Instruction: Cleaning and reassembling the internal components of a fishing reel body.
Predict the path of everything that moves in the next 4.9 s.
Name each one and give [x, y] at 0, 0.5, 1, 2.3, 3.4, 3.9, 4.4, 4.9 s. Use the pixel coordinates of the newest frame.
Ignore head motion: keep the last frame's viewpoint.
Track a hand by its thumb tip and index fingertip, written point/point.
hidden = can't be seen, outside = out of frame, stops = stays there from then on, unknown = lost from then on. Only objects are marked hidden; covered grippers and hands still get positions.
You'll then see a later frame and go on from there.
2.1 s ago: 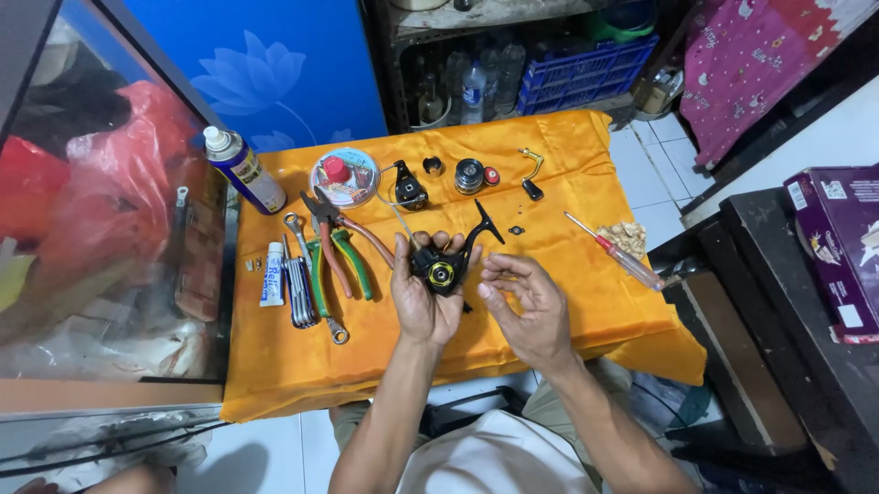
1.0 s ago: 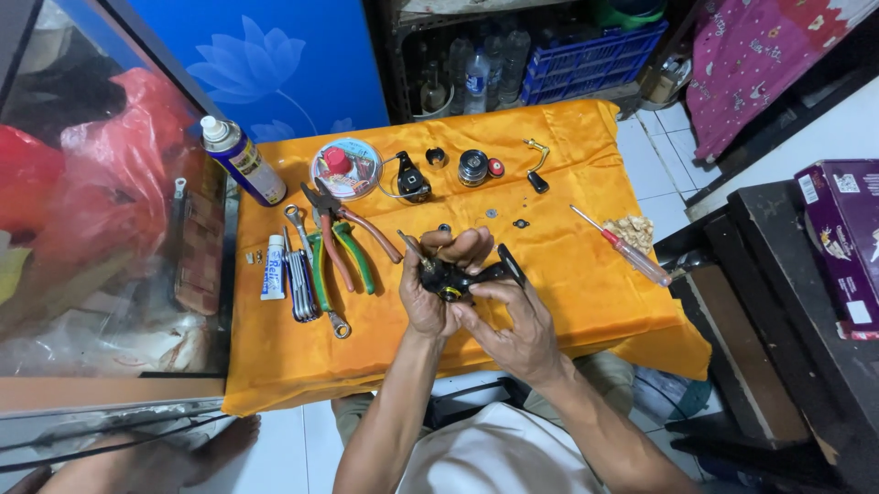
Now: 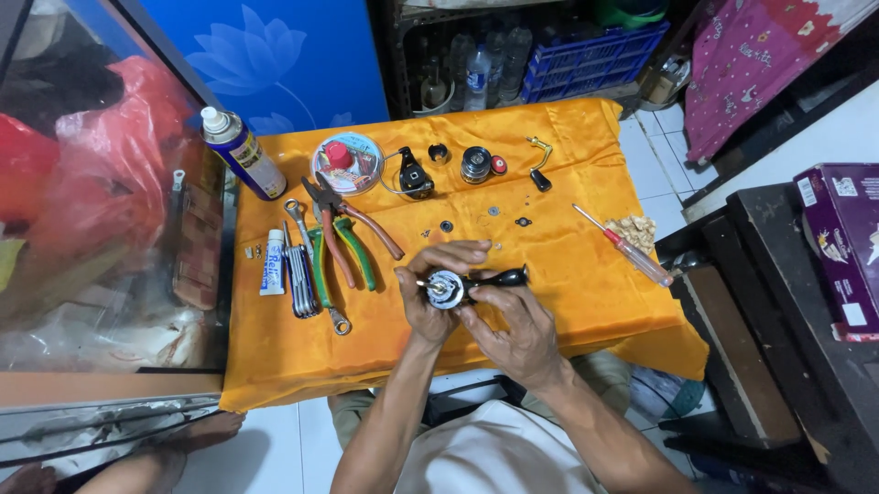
black and gold fishing reel body: [448, 288] [449, 283] [481, 284] [495, 269] [474, 270] [480, 264] [450, 263] [450, 264]
crumpled stained beige rag: [633, 233] [633, 233] [645, 233] [520, 278] [646, 228] [631, 221] stops
left hand: [394, 266]/[468, 273] [403, 236]/[437, 268] [446, 225]/[475, 266] [473, 213]/[506, 261] [435, 218]/[474, 249] [432, 230]/[472, 223] [420, 238]/[440, 223] [429, 241]/[445, 230]
right hand: [464, 308]/[472, 296] [461, 315]/[473, 314] [629, 232]/[636, 221] [500, 289]/[508, 258] [627, 224]/[630, 209] [611, 230]/[628, 186] [638, 207]/[668, 177] [494, 290]/[537, 220]

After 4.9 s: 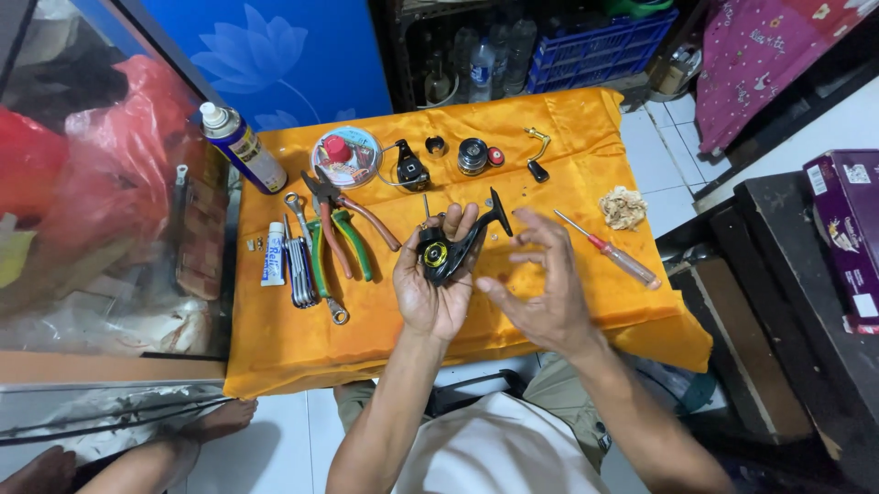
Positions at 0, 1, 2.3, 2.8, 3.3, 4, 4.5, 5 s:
black and gold fishing reel body: [439, 255] [454, 263] [460, 249] [464, 249] [455, 247] [445, 274] [445, 276] [442, 268]
left hand: [419, 233]/[434, 222] [420, 237]/[439, 225] [430, 239]/[465, 217] [429, 243]/[440, 239] [418, 239]/[428, 230] [381, 246]/[419, 259] [390, 244]/[420, 263] [402, 249]/[414, 242]
right hand: [480, 280]/[522, 210] [462, 289]/[469, 250] [484, 255]/[485, 238] [482, 258]/[484, 241] [495, 258]/[496, 253] [463, 297]/[468, 284] [462, 298]/[467, 287] [474, 303]/[477, 287]

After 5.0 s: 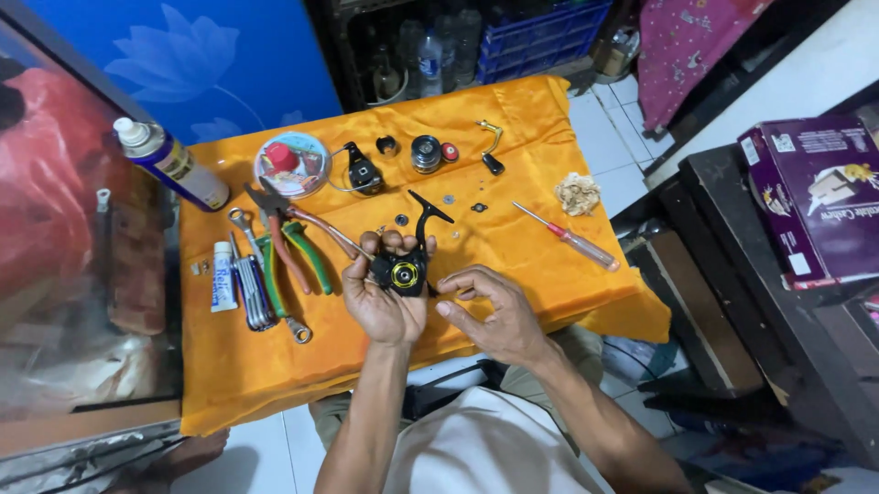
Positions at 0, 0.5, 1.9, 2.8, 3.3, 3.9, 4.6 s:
black and gold fishing reel body: [402, 273] [395, 267] [400, 276] [402, 278] [403, 279] [372, 295] [325, 336]
left hand: [359, 259]/[371, 250] [354, 250]/[370, 248] [360, 257]/[377, 255] [389, 261]/[413, 268] [391, 252]/[415, 263] [338, 272]/[351, 275] [282, 317]/[294, 321]
right hand: [439, 306]/[440, 290] [481, 280]/[484, 259] [439, 307]/[429, 287] [437, 322]/[417, 286] [447, 300]/[438, 294] [465, 267]/[455, 227] [218, 225]/[183, 153]

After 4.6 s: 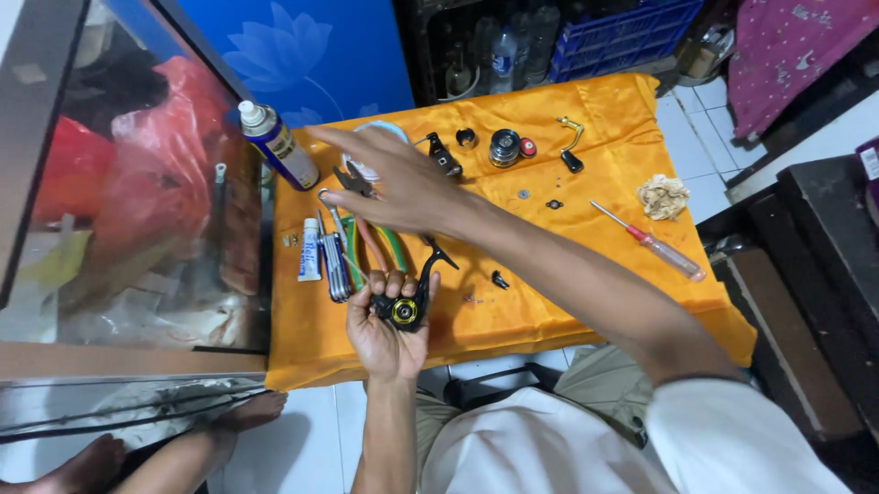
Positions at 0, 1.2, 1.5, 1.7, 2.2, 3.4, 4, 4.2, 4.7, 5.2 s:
black and gold fishing reel body: [402, 310] [449, 259] [466, 256] [467, 257] [475, 257] [454, 274] [408, 293] [412, 287] [457, 285] [503, 282]
blue lubricant spray can: [280, 147] [511, 287] [534, 291] [536, 295] [540, 298] [250, 154] [272, 161] [291, 163] stops
left hand: [366, 287]/[375, 292] [411, 240]/[424, 237] [432, 235]/[450, 234] [435, 235]/[453, 235] [444, 234]/[462, 235] [425, 247]/[436, 252] [375, 272]/[388, 276] [380, 268]/[393, 270] [423, 260]/[437, 268] [471, 243]/[506, 217]
right hand: [328, 194]/[307, 127] [491, 299]/[471, 256] [505, 298]/[486, 249] [509, 298]/[491, 248] [510, 298]/[493, 250] [217, 164]/[202, 92] [261, 192]/[262, 106] [280, 166]/[283, 83] [600, 160]/[602, 148] [543, 218]/[522, 201]

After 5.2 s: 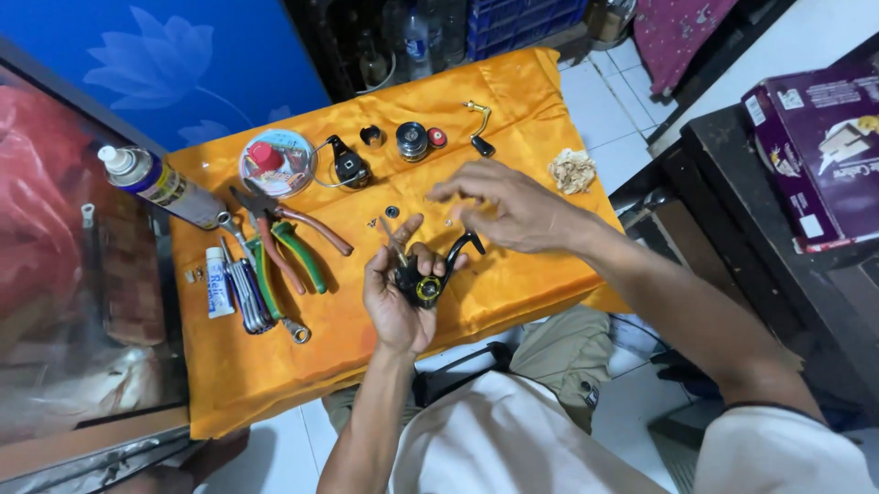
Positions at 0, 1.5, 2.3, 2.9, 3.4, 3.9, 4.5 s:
left hand: [384, 251]/[418, 218] [390, 236]/[445, 257] [389, 238]/[447, 255] [390, 240]/[454, 254] [390, 236]/[455, 251] [394, 234]/[456, 249] [391, 232]/[449, 253]
right hand: [451, 215]/[427, 200] [409, 262]/[452, 255] [426, 263]/[448, 259] [424, 264]/[445, 263] [413, 260]/[458, 253] [425, 255]/[455, 254] [417, 258]/[456, 251]

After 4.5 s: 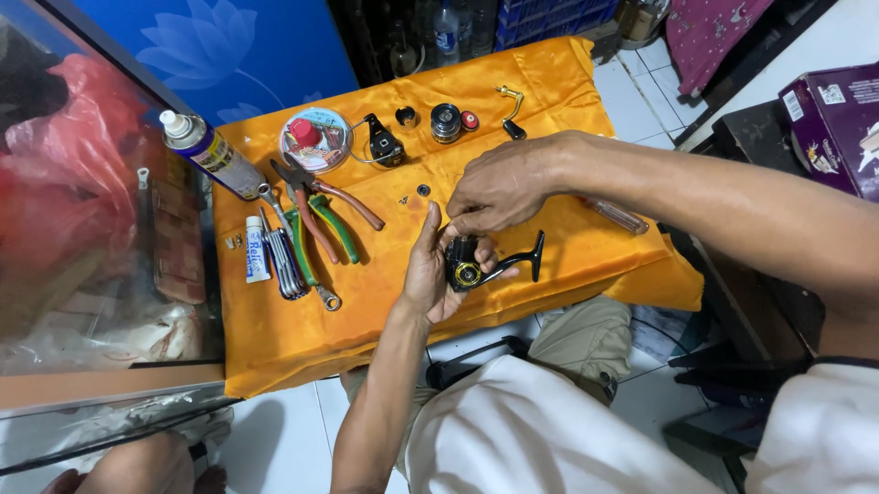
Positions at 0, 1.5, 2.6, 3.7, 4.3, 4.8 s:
black and gold fishing reel body: [464, 268] [460, 261] [445, 258] stops
left hand: [429, 203]/[484, 226] [417, 217]/[476, 209] [450, 325]/[404, 200] [426, 331]/[384, 204] [444, 321]/[396, 198] [436, 328]/[395, 201]
right hand: [454, 228]/[492, 223] [460, 233]/[481, 238] [466, 286]/[475, 264] [478, 263]/[476, 267] [460, 261]/[434, 256] [451, 271]/[446, 251]

